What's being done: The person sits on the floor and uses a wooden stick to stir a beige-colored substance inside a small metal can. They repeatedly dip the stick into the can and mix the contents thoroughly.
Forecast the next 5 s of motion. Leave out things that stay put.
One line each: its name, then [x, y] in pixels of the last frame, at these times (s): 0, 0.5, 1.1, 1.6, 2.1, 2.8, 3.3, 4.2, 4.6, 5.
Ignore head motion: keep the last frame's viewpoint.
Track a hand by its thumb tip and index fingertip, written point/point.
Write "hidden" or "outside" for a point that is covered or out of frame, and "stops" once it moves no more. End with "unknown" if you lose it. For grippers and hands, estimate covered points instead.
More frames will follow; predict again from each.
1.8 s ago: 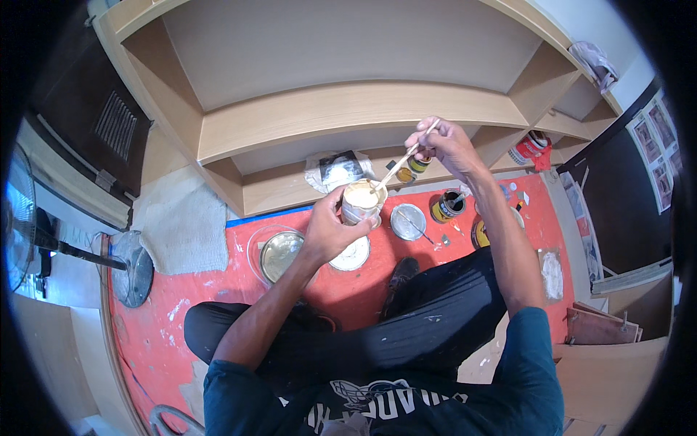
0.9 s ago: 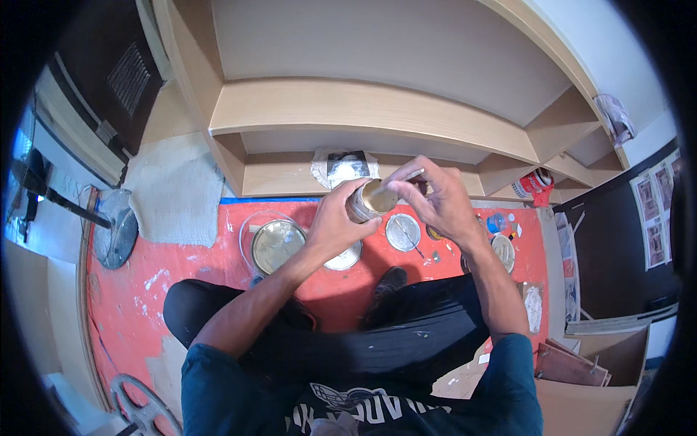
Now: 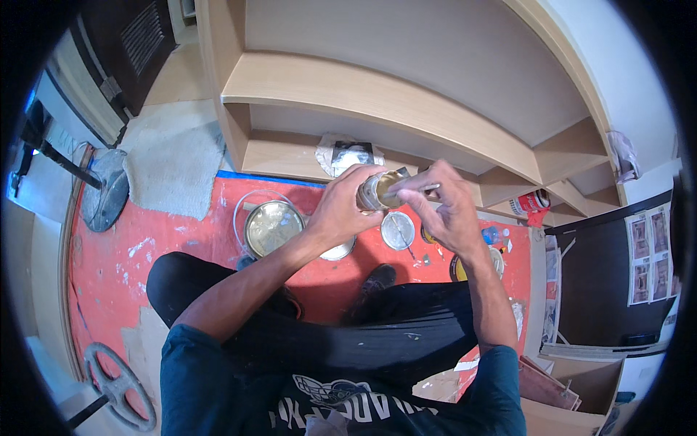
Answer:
small metal can of beige paste: [381, 191] [381, 192] [381, 192] [381, 194] [382, 193] [388, 198] [390, 200] [371, 184] [363, 178] [364, 181]
wooden stirring stick: [414, 190] [421, 180] [416, 180] [413, 183] [419, 177] [441, 167] [443, 168] [441, 153] [438, 146] [410, 160]
left hand: [383, 213]/[384, 168] [385, 214]/[382, 169] [386, 217]/[383, 172] [386, 217]/[383, 173] [385, 216]/[381, 173] [390, 225]/[393, 188] [391, 228]/[392, 192] [386, 208]/[372, 172] [379, 198]/[359, 167] [382, 200]/[359, 171]
right hand: [406, 191]/[409, 182] [411, 181]/[413, 178] [409, 181]/[414, 176] [406, 185]/[407, 177] [416, 173]/[418, 173] [461, 147]/[454, 150] [463, 152]/[458, 145] [466, 149]/[468, 144] [465, 140]/[460, 138] [433, 147]/[431, 147]

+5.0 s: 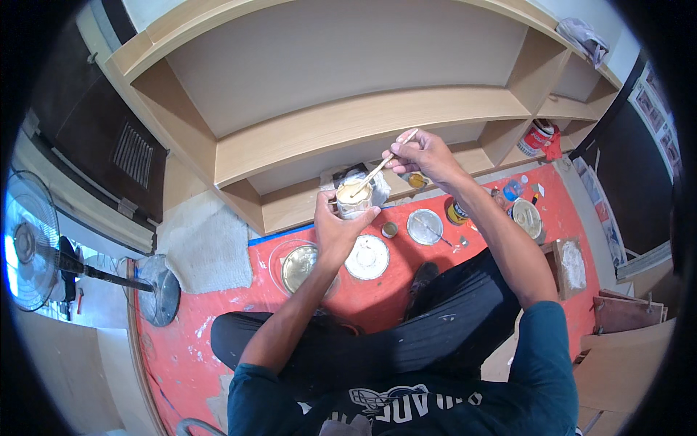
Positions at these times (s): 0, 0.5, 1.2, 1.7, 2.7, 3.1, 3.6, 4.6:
small metal can of beige paste: [354, 199] [357, 200] [363, 204] [361, 201] [365, 204] [367, 202] [370, 204] [372, 205]
wooden stirring stick: [384, 162] [402, 151] [388, 171] [406, 153] [381, 186] stops
right hand: [396, 142]/[397, 142] [411, 134]/[413, 132] [405, 151]/[402, 140] [419, 140]/[421, 130] [376, 192]/[381, 185] [380, 195]/[384, 186] [376, 194]/[384, 191] [376, 194]/[382, 191]

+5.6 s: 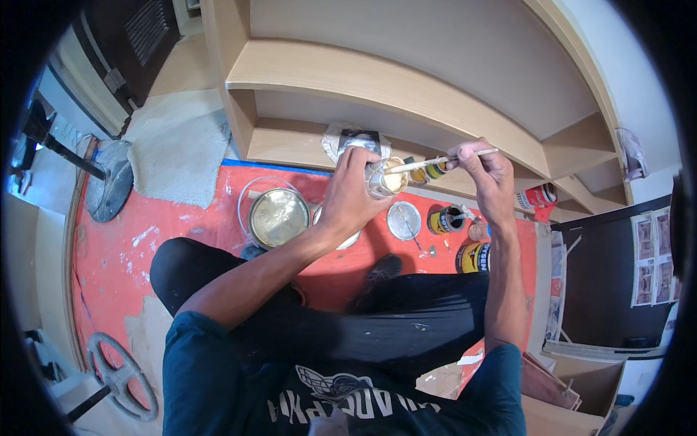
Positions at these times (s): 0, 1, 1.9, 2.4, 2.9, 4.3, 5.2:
small metal can of beige paste: [387, 178] [375, 170] [380, 173] [382, 178] [382, 177] [403, 135] [399, 135]
wooden stirring stick: [440, 160] [421, 161] [415, 154] [416, 166] [415, 168] [436, 102] [434, 115]
left hand: [391, 194]/[375, 159] [390, 185]/[355, 154] [387, 188]/[368, 152] [385, 198]/[377, 159] [381, 198]/[379, 157] [414, 158]/[413, 127] [403, 154]/[403, 123]
right hand: [461, 152]/[451, 154] [427, 152]/[421, 158] [409, 154]/[410, 152] [412, 162]/[410, 167] [410, 163]/[409, 166] [431, 91]/[439, 107] [427, 105]/[429, 117]

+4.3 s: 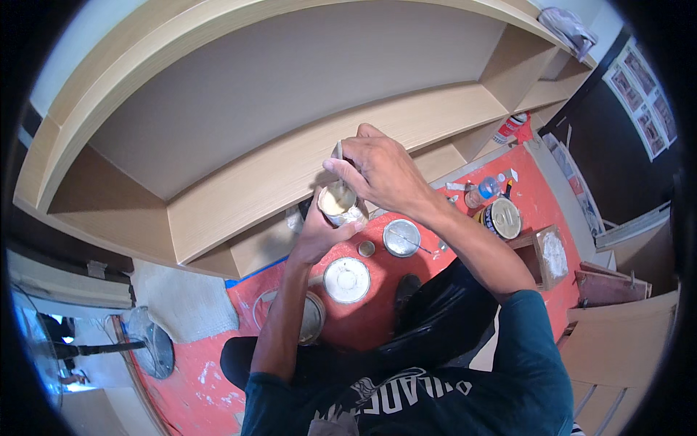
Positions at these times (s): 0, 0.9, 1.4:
wooden stirring stick: [341, 169] [348, 178] [345, 192]
left hand: [360, 222]/[344, 185] [350, 220]/[334, 186] [351, 224]/[327, 188]
right hand: [328, 167]/[349, 167] [335, 179]/[347, 179] [335, 187]/[347, 186]

